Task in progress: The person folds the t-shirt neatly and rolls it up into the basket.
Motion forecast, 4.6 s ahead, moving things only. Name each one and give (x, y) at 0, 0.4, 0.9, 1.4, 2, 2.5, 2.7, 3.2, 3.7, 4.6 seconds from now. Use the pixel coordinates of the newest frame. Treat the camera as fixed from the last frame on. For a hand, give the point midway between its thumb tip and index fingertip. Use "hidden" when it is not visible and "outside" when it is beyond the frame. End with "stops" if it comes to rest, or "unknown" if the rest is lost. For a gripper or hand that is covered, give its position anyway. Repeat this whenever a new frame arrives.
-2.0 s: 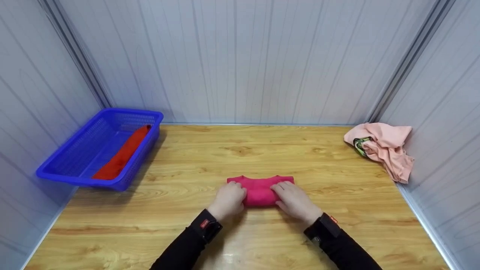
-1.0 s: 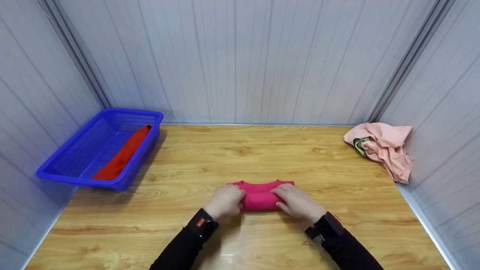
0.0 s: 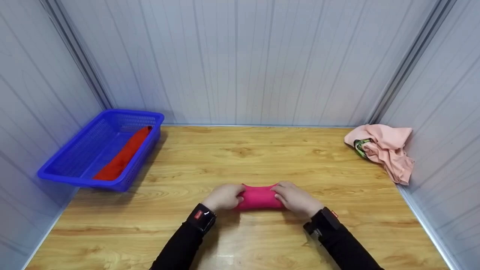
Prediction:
left hand: (243, 196) (242, 195) (242, 194) (242, 193) (239, 197) (238, 203) (236, 204) (237, 200) (240, 196) (252, 197)

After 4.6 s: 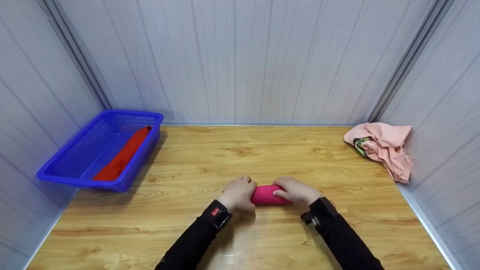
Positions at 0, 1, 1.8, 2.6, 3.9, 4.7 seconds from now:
magenta t-shirt: (258, 195) (257, 193) (252, 190) (241, 187) (183, 158) (136, 141)
left hand: (251, 197) (248, 196) (238, 195) (227, 194) (172, 168) (127, 153)
right hand: (270, 190) (271, 187) (299, 187) (300, 193) stops

